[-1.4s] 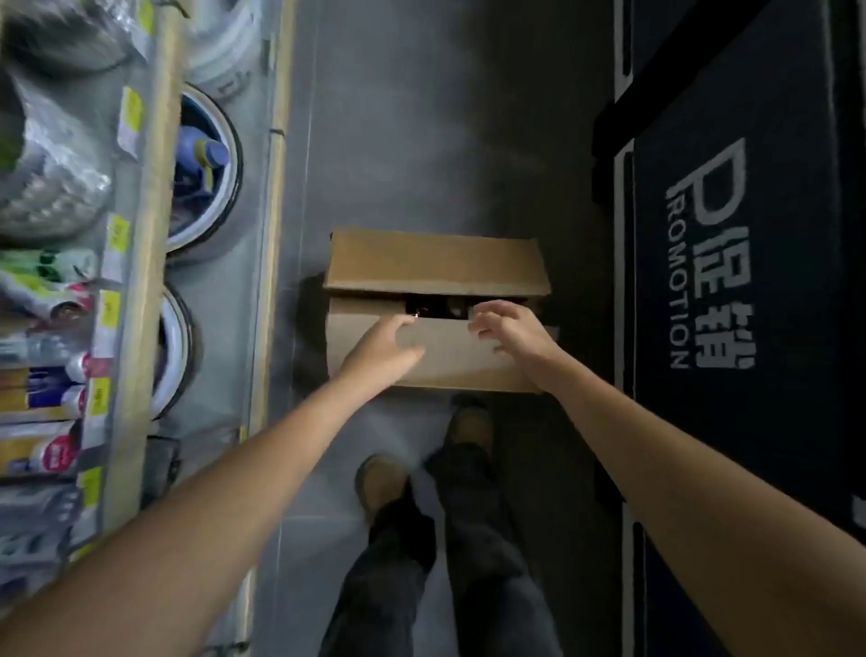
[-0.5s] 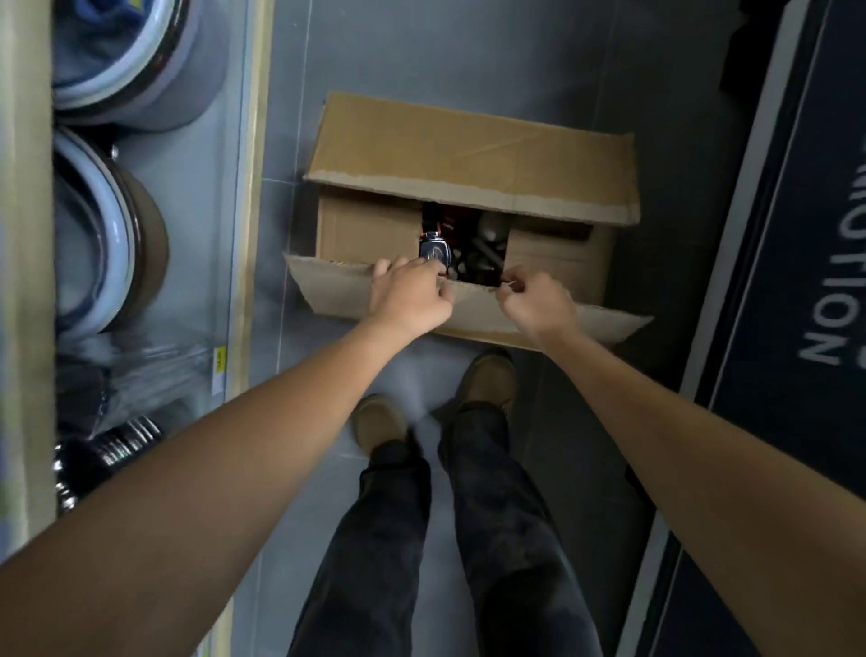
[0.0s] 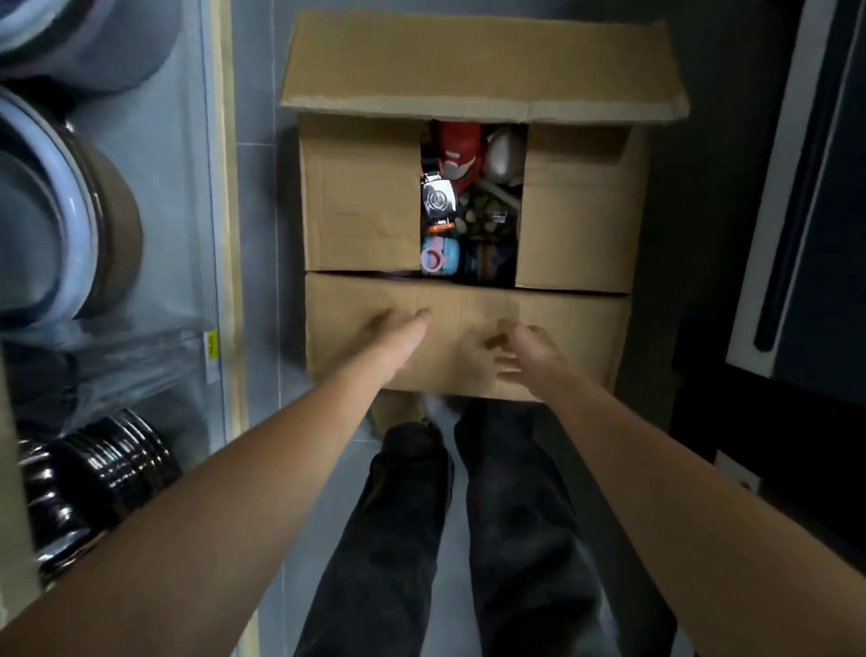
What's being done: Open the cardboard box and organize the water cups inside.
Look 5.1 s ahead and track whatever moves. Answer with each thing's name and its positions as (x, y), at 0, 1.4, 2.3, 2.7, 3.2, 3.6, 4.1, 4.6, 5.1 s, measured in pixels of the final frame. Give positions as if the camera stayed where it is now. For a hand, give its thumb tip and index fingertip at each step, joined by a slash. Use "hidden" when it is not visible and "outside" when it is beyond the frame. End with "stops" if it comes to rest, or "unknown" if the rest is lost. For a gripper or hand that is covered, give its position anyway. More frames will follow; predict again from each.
brown cardboard box: (470, 210) (485, 172) (474, 191) (474, 169) (478, 151) (497, 149) (471, 170) (489, 160) (446, 139)
left hand: (430, 308)/(414, 319) (464, 91)/(460, 68) (469, 50)/(470, 11) (470, 72)/(472, 19) (455, 190)/(457, 169) (604, 189)/(597, 149) (565, 216)/(559, 184) (457, 232)/(449, 218) (314, 192)/(277, 134)
right hand: (499, 327)/(488, 342) (556, 89)/(547, 80) (523, 61)/(531, 25) (512, 91)/(514, 37) (548, 180)/(548, 167) (652, 216)/(678, 180) (629, 242)/(632, 215) (543, 198)/(548, 178) (427, 172)/(419, 174)

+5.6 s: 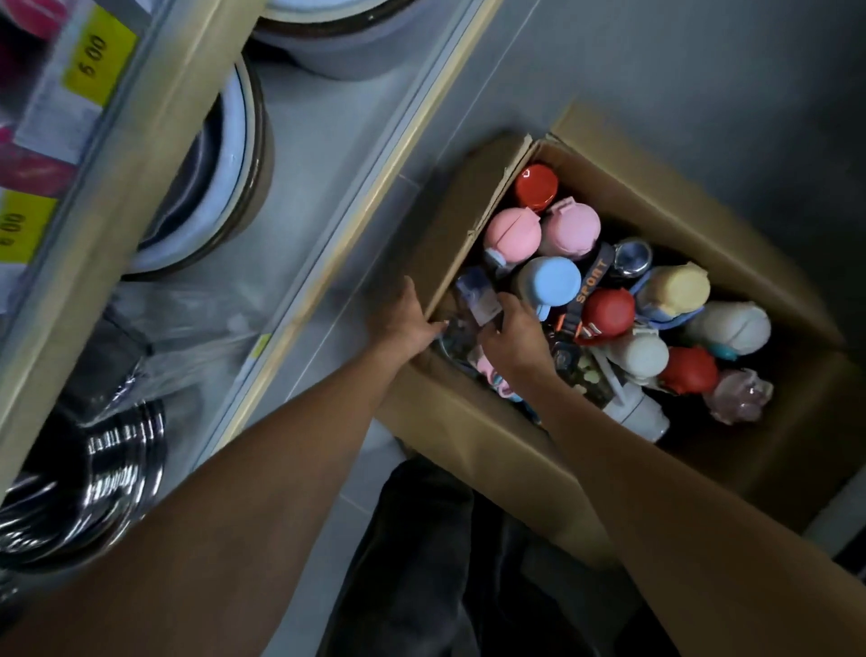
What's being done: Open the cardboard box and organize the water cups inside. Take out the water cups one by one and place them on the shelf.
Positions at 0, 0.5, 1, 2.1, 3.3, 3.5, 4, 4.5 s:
brown cardboard box: (595, 325) (610, 328) (607, 360) stops
blue-amber bottle with blue and orange strap: (556, 413) (556, 413) (556, 413) (574, 424) (636, 470) (664, 486) (718, 547) outside
left hand: (447, 322)/(408, 278) (448, 318)/(423, 282) (565, 415)/(554, 390) (566, 434)/(575, 423) (643, 445)/(659, 430) (668, 465)/(693, 426) (823, 528)/(782, 538) unknown
right hand: (485, 322)/(493, 306) (527, 344)/(525, 315) (618, 435)/(608, 419) (582, 435)/(579, 424) (700, 495)/(705, 491) (755, 539)/(760, 545) outside outside

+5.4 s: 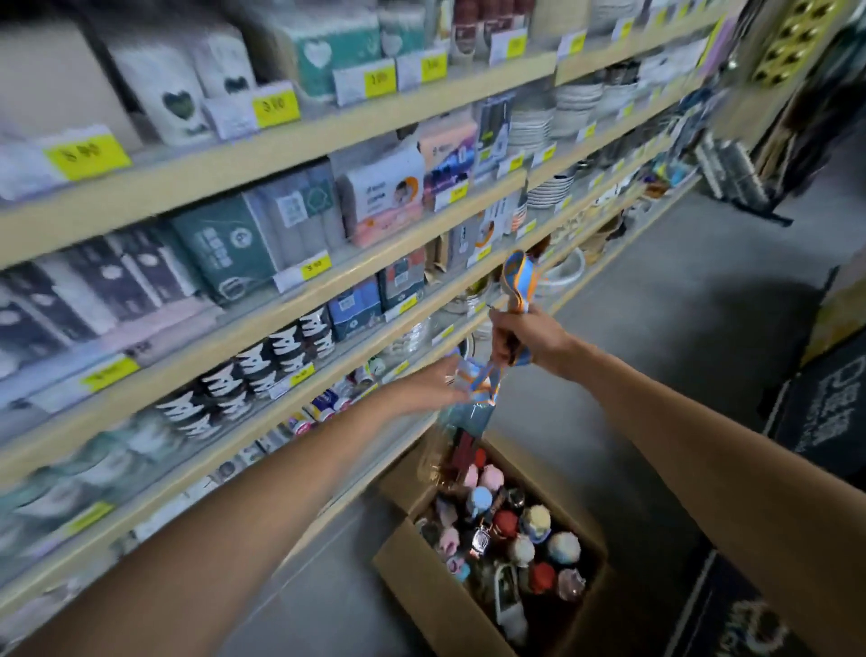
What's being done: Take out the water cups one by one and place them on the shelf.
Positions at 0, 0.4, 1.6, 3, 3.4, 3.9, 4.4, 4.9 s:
blue-amber bottle with blue and orange strap: (457, 431) (240, 550) hidden hidden hidden hidden hidden hidden
left hand: (482, 394)/(472, 373) (263, 469)/(216, 409) unknown
right hand: (489, 316)/(500, 342) (90, 307)/(102, 365) unknown

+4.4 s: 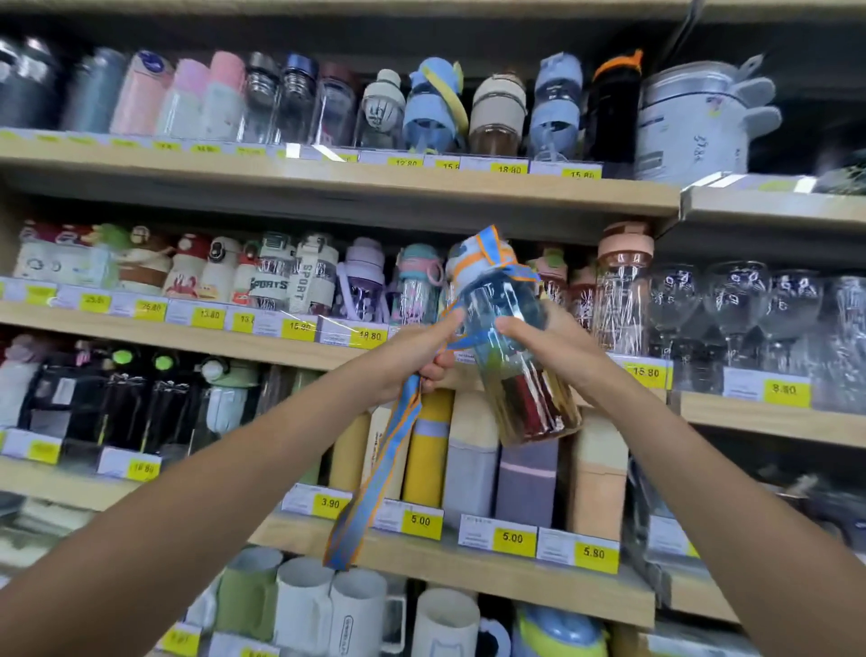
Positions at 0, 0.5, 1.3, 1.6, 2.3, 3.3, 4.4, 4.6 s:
blue-amber bottle with blue and orange strap: (511, 341) (474, 331) (528, 363) (533, 360) (522, 268) (539, 255) (532, 276) (548, 279)
left hand: (464, 310)/(463, 337) (491, 301)/(475, 336) (542, 385)/(531, 365) (533, 363)/(525, 362) (545, 310)/(530, 289) (551, 306)/(537, 270) (544, 307)/(540, 307) (552, 309)/(555, 309)
right hand: (491, 319)/(505, 314) (492, 302)/(499, 298) (498, 307)/(546, 279) (528, 329)/(531, 297) (533, 274)/(542, 266) (545, 288)/(554, 280) (550, 298)/(555, 317) (558, 305)/(564, 323)

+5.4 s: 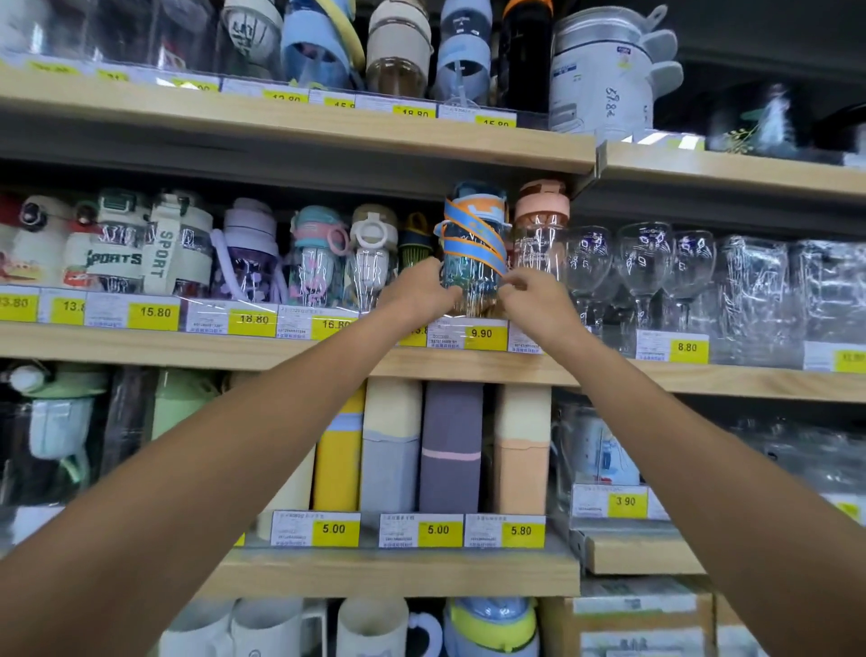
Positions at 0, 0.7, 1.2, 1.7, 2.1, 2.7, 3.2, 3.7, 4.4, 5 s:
left hand: (462, 290)/(446, 286) (668, 547)/(685, 532) outside outside unknown
right hand: (505, 289)/(492, 290) (724, 547)/(711, 546) outside outside unknown

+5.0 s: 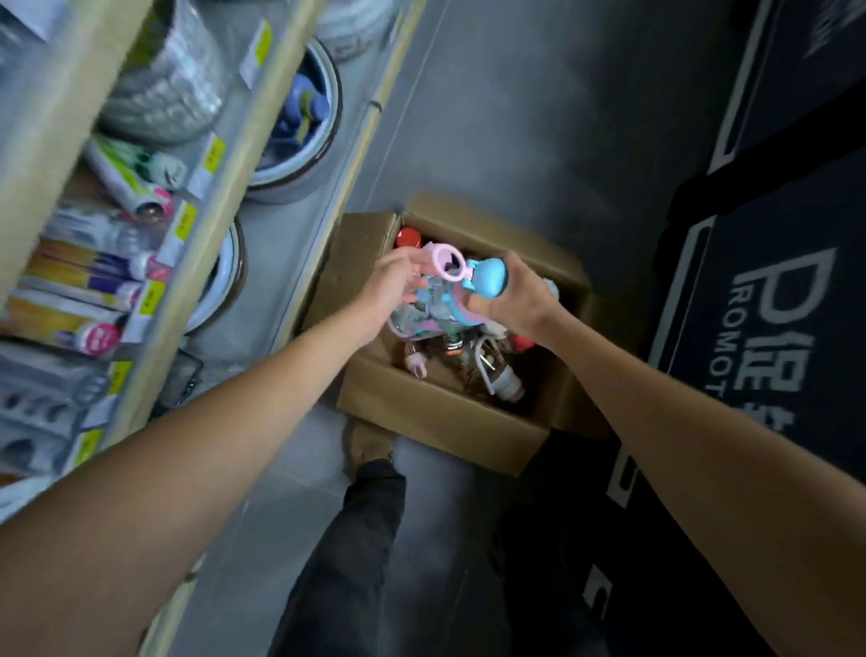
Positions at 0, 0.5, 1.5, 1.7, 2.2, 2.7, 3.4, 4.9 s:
clear patterned bottle with blue and pink lid: (447, 298) (355, 110) hidden hidden hidden hidden hidden hidden
left hand: (413, 270)/(436, 257) (452, 122)/outside unknown
right hand: (455, 293)/(486, 273) outside unknown

